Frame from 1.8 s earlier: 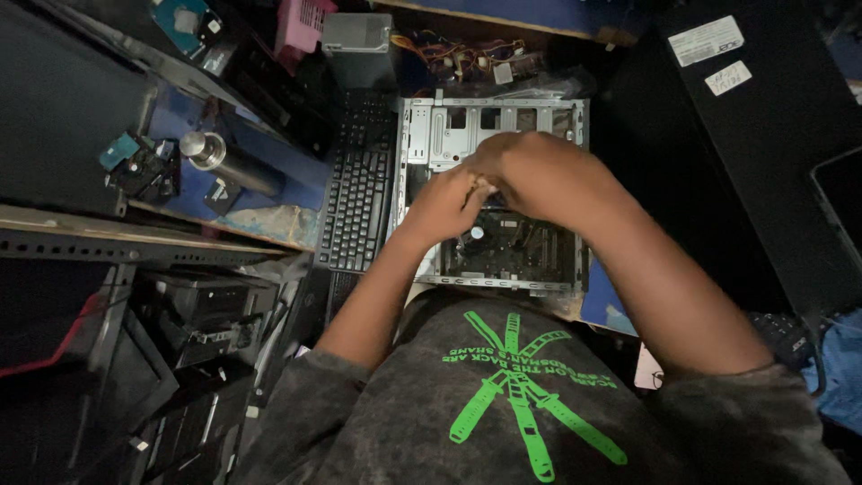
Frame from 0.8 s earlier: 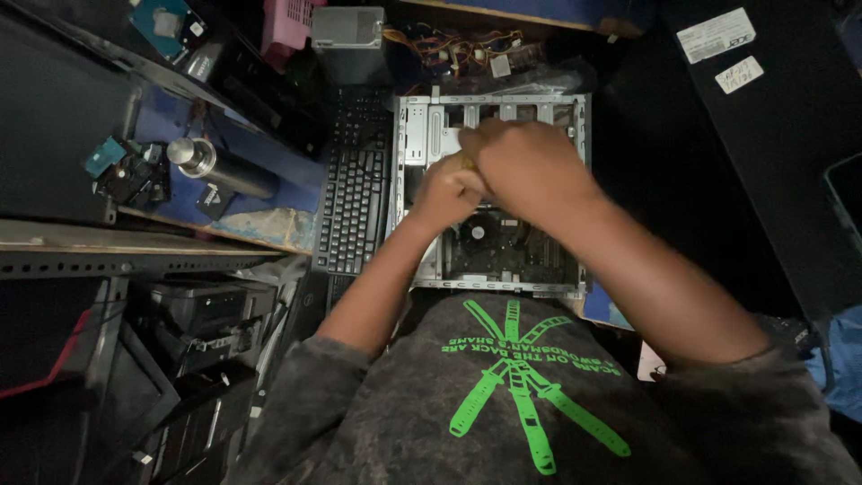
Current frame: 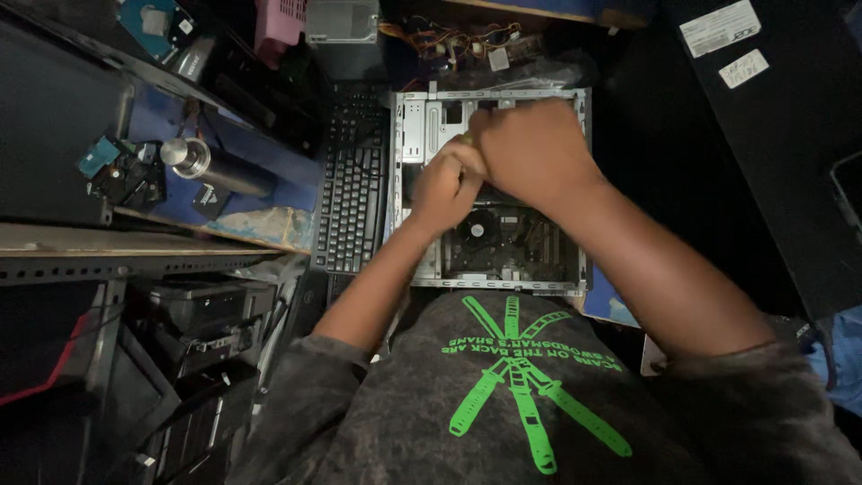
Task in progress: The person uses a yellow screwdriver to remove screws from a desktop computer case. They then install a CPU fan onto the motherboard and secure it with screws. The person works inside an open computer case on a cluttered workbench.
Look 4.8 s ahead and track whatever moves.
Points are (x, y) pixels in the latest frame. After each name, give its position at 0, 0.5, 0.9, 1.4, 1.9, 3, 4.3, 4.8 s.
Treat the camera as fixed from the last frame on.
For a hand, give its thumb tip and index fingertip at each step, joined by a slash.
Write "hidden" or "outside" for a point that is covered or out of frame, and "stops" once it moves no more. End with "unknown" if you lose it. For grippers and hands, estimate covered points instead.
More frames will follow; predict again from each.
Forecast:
yellow screwdriver: (467, 143) (466, 163) (464, 177) (467, 178) hidden (433, 160) (465, 173) (474, 174)
left hand: (474, 172)/(477, 175) (481, 175)/(475, 170) (478, 184)/(479, 180) (475, 182)/(466, 178) (485, 182)/(487, 171) (461, 169)/(463, 157) (466, 197)/(460, 178) (469, 201)/(462, 177)
right hand: (470, 157)/(494, 140) (446, 157)/(498, 148) (475, 173)/(488, 159) (484, 179)/(477, 163) (468, 183)/(457, 167) (421, 181)/(451, 159) (440, 200)/(469, 173) (446, 195)/(467, 169)

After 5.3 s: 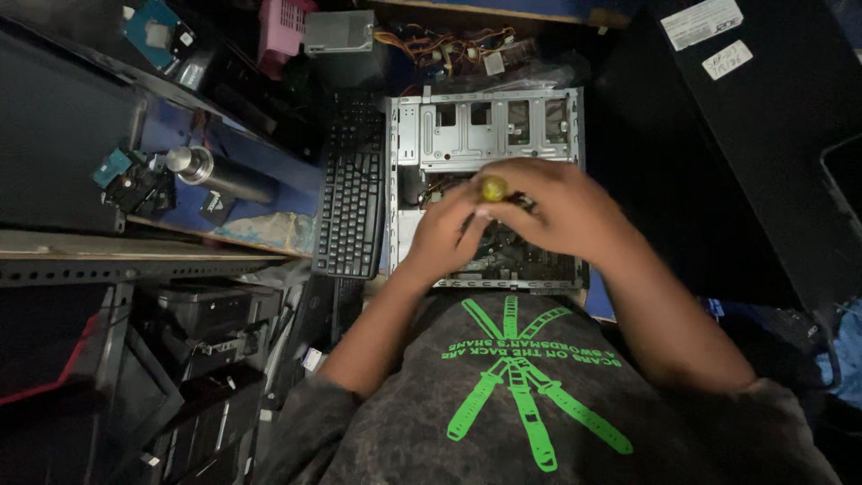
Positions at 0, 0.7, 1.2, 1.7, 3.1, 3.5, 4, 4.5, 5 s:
yellow screwdriver: (492, 190) (528, 183) (531, 187) (611, 204) (584, 230) (462, 217) (351, 180) (396, 185) (396, 193)
left hand: (486, 213)/(488, 193) (514, 206)/(518, 192) (511, 212)/(521, 185) (470, 220)/(469, 206) (488, 252)/(489, 216) (454, 228)/(461, 221) (371, 233)/(379, 239) (404, 233)/(392, 240) (407, 233)/(392, 241)
right hand: (481, 215)/(480, 183) (520, 205)/(522, 166) (513, 208)/(535, 178) (606, 208)/(639, 187) (572, 239)/(595, 216) (483, 247)/(496, 191) (465, 244)/(470, 205) (465, 234)/(467, 208) (467, 257)/(465, 209)

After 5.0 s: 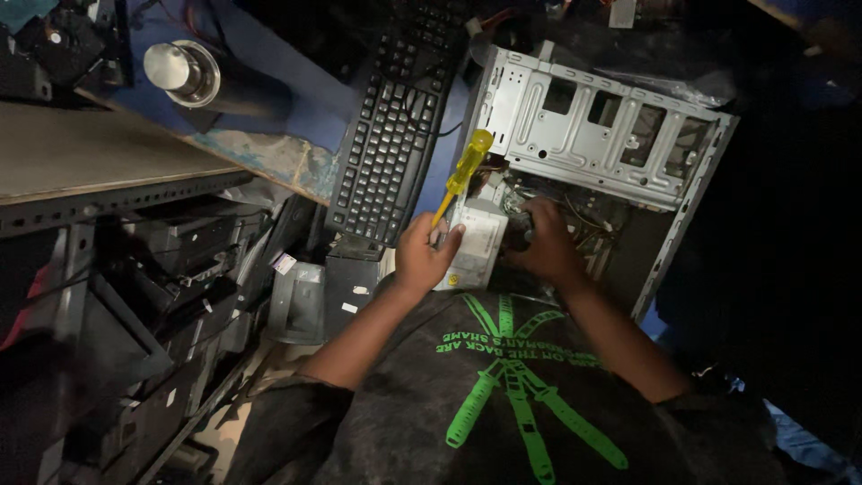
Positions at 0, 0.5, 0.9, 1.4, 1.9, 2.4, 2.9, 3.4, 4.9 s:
yellow screwdriver: (459, 176) (460, 179) (459, 181) (459, 184) (465, 182) (664, 277) (579, 327) (578, 331) (611, 216)
left hand: (461, 228)/(441, 231) (463, 227)/(441, 234) (463, 229)/(442, 233) (463, 229)/(442, 235) (465, 229)/(444, 234) (555, 266)/(578, 245) (550, 290)/(569, 282) (544, 294)/(562, 283) (555, 222)/(555, 213)
right hand: (508, 255)/(522, 205) (504, 251)/(522, 210) (506, 255)/(524, 212) (506, 254)/(523, 211) (505, 257)/(530, 198) (666, 299)/(681, 267) (615, 349)/(588, 326) (596, 364)/(582, 352) (605, 228)/(643, 192)

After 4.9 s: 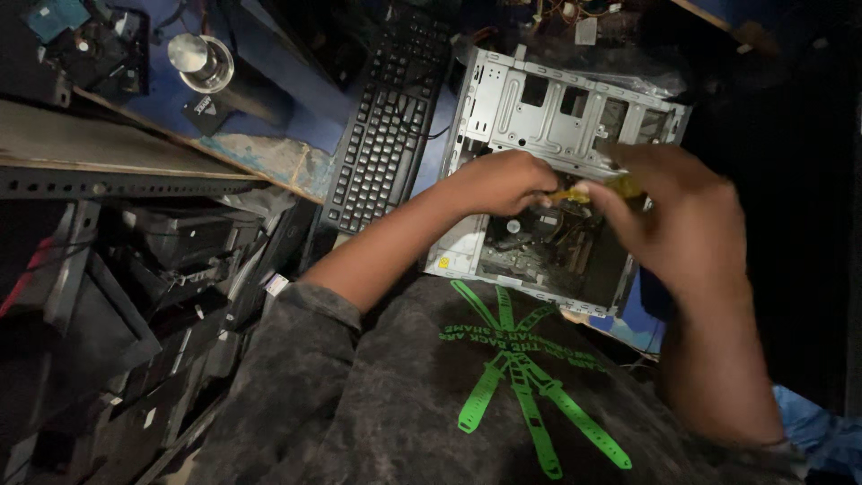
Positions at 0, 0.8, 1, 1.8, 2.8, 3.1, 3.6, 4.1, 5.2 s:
yellow screwdriver: (593, 191) (596, 185) (589, 215) (563, 257) (558, 197) (579, 191) (576, 172) (556, 173) (537, 168)
left hand: (542, 207)/(541, 199) (543, 199)/(563, 192) (556, 201)/(578, 198) (422, 200)/(417, 190) (533, 207)/(544, 196) (562, 211)/(569, 193) (565, 196)/(570, 171) (545, 185)/(558, 175) (524, 183)/(521, 133)
right hand: (585, 191)/(618, 157) (590, 182)/(611, 136) (603, 240)/(611, 193) (576, 258)/(599, 289) (569, 222)/(589, 190) (546, 201)/(602, 199) (552, 187)/(588, 172) (567, 178)/(562, 154) (520, 196)/(536, 160)

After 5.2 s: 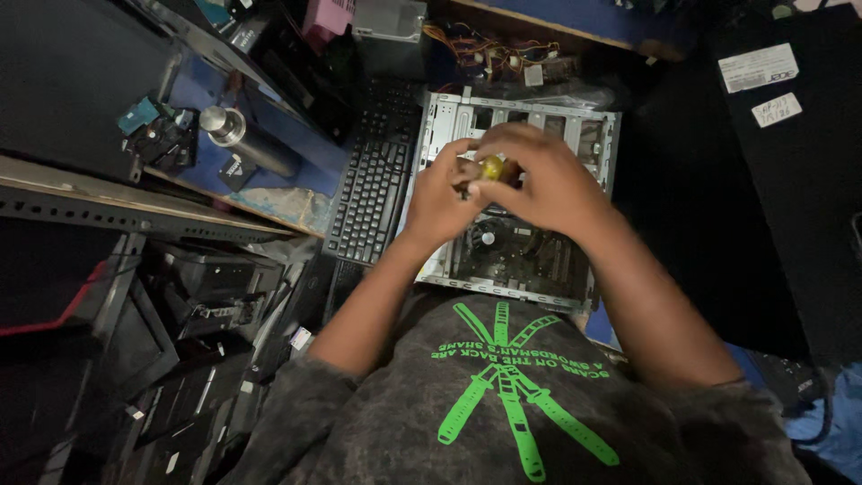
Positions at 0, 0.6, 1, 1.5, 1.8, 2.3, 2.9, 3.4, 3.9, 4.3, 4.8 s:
yellow screwdriver: (493, 168) (477, 174) (482, 172) (480, 174) (482, 173) (485, 168) (486, 176) (474, 172) (467, 166) stops
left hand: (490, 189)/(478, 145) (484, 192)/(472, 152) (488, 192)/(481, 169) (490, 196)/(485, 171) (489, 193)/(479, 178) (491, 194)/(482, 173) (489, 192)/(485, 172) (496, 179)/(489, 167) (489, 176)/(484, 164) stops
right hand: (476, 189)/(484, 156) (466, 195)/(480, 161) (475, 191)/(479, 163) (483, 190)/(474, 161) (473, 192)/(477, 168) (474, 189)/(479, 165) (475, 190)/(481, 161) (858, 259)/outside (856, 288)/outside (855, 284)/outside (693, 247)/(728, 235)

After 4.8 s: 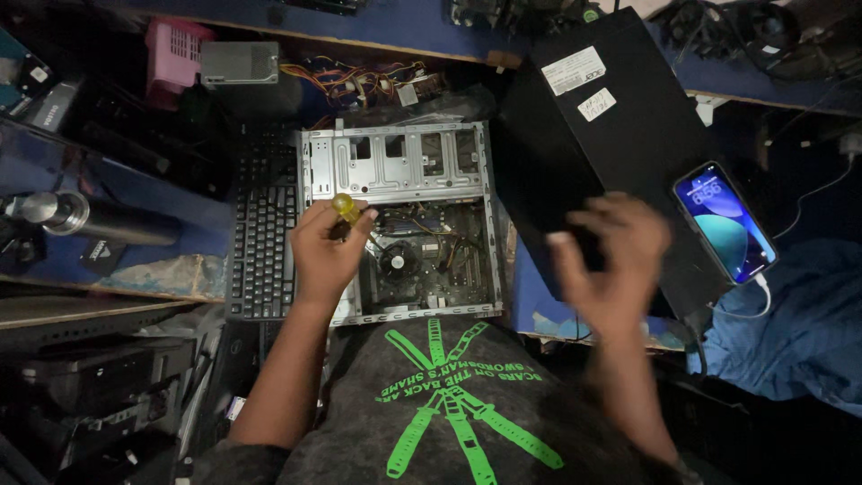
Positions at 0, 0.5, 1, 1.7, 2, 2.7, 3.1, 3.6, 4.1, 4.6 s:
yellow screwdriver: (345, 207) (360, 215) (360, 218) (376, 221) (371, 217) (365, 222) stops
left hand: (371, 215)/(363, 206) (369, 224)/(369, 214) (370, 228)/(363, 214) (383, 234)/(382, 217) (380, 232)/(369, 209) (378, 236)/(365, 213) (376, 234)/(360, 201) (375, 240)/(360, 207) stops
right hand: (558, 240)/(580, 224) (372, 234)/(337, 184) (369, 228)/(347, 202) (379, 233)/(357, 205) (353, 238)/(361, 207) (348, 242)/(364, 216) (362, 243)/(342, 211) (351, 257)/(345, 219) (348, 248)/(368, 222) (363, 242)/(346, 211)

